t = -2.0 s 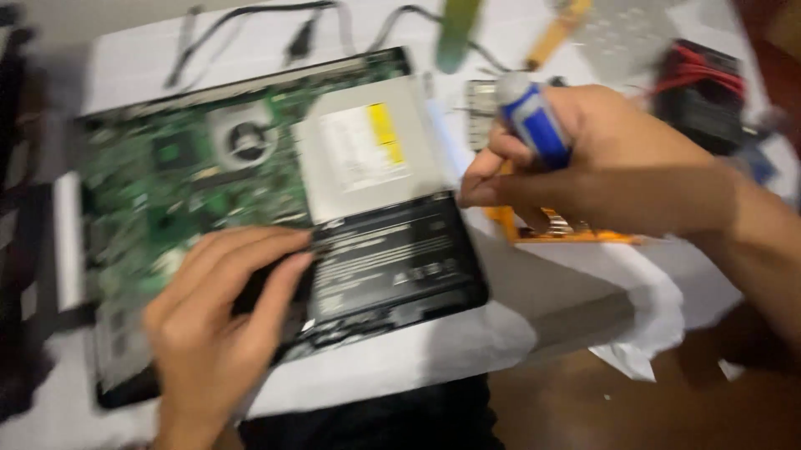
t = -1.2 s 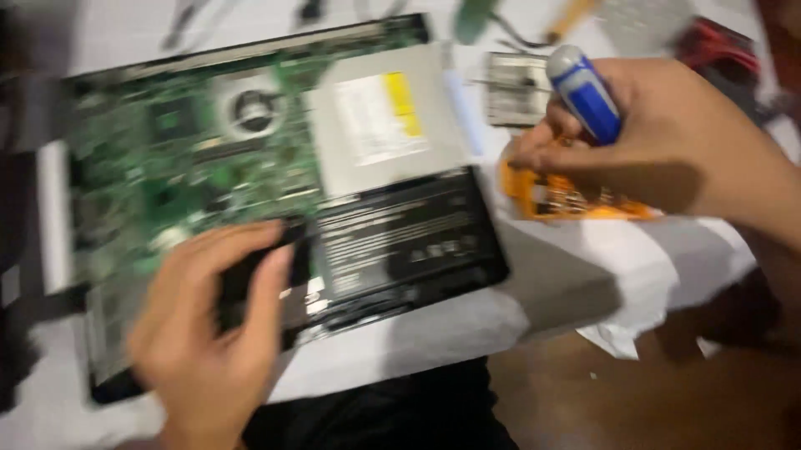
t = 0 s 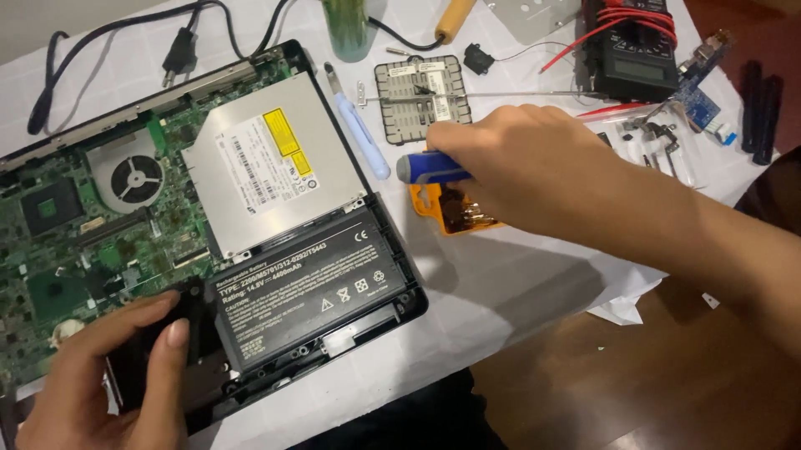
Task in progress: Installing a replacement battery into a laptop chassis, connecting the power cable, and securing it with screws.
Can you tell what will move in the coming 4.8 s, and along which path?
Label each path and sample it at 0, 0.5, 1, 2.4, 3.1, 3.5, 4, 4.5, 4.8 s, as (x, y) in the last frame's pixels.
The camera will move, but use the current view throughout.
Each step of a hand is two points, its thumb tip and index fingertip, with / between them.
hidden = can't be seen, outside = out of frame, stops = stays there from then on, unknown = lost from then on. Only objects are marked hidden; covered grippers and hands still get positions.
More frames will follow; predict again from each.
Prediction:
blue and gray screwdriver: (443, 167) (443, 160) (456, 140) (459, 118) outside outside (114, 438) (95, 427) (86, 432)
left hand: (181, 320)/(164, 301) (186, 321)/(170, 299) (184, 320)/(171, 301) (177, 325)/(169, 316) outside outside outside outside outside
right hand: (469, 186)/(469, 162) (453, 182)/(464, 162) (456, 172)/(481, 158) (446, 165)/(463, 150) outside outside (131, 443)/outside outside/(111, 437) outside/(88, 436)

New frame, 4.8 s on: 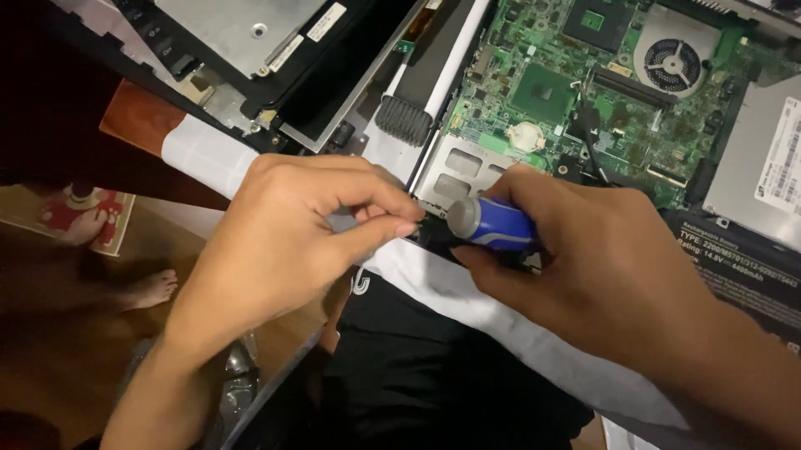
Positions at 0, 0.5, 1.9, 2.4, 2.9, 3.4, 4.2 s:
blue and gray screwdriver: (499, 224) (494, 222) (389, 137) (190, 117) (244, 136) (264, 129) (306, 113)
left hand: (415, 226)/(419, 223) (413, 220)/(421, 214) (358, 135)/(357, 85) (127, 110)/(125, 62) (112, 135)/(127, 80) (132, 137)/(157, 82) (118, 136)/(176, 85)
right hand: (465, 262)/(489, 225) (468, 255)/(483, 225) (466, 255)/(471, 184) (464, 256)/(448, 181) (460, 250)/(442, 228) stops

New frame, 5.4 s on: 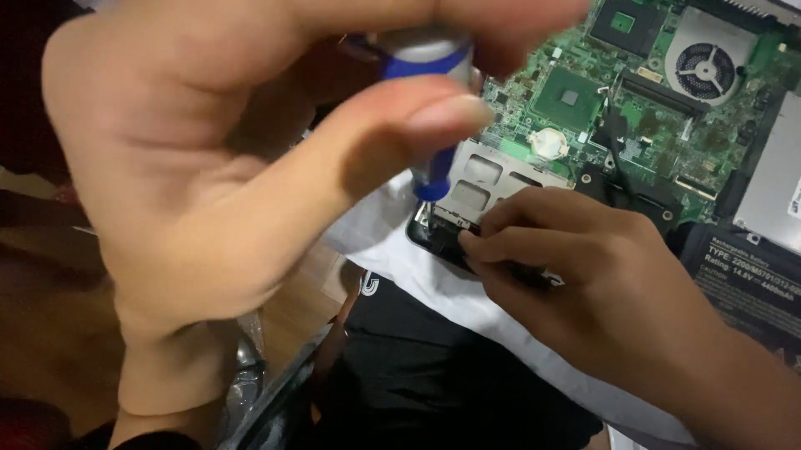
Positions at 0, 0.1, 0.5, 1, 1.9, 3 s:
blue and gray screwdriver: (429, 125) (441, 120) (451, 135) (450, 148) (428, 203) (412, 204)
left hand: (188, 91)/(271, 60) (193, 111)/(277, 75) (232, 103)/(325, 77) (332, 111)/(437, 80) unknown
right hand: (478, 273)/(467, 253) (479, 274)/(465, 253) (476, 272)/(468, 257) (476, 268)/(461, 252) (410, 239)/(402, 188) (385, 259)/(380, 130)

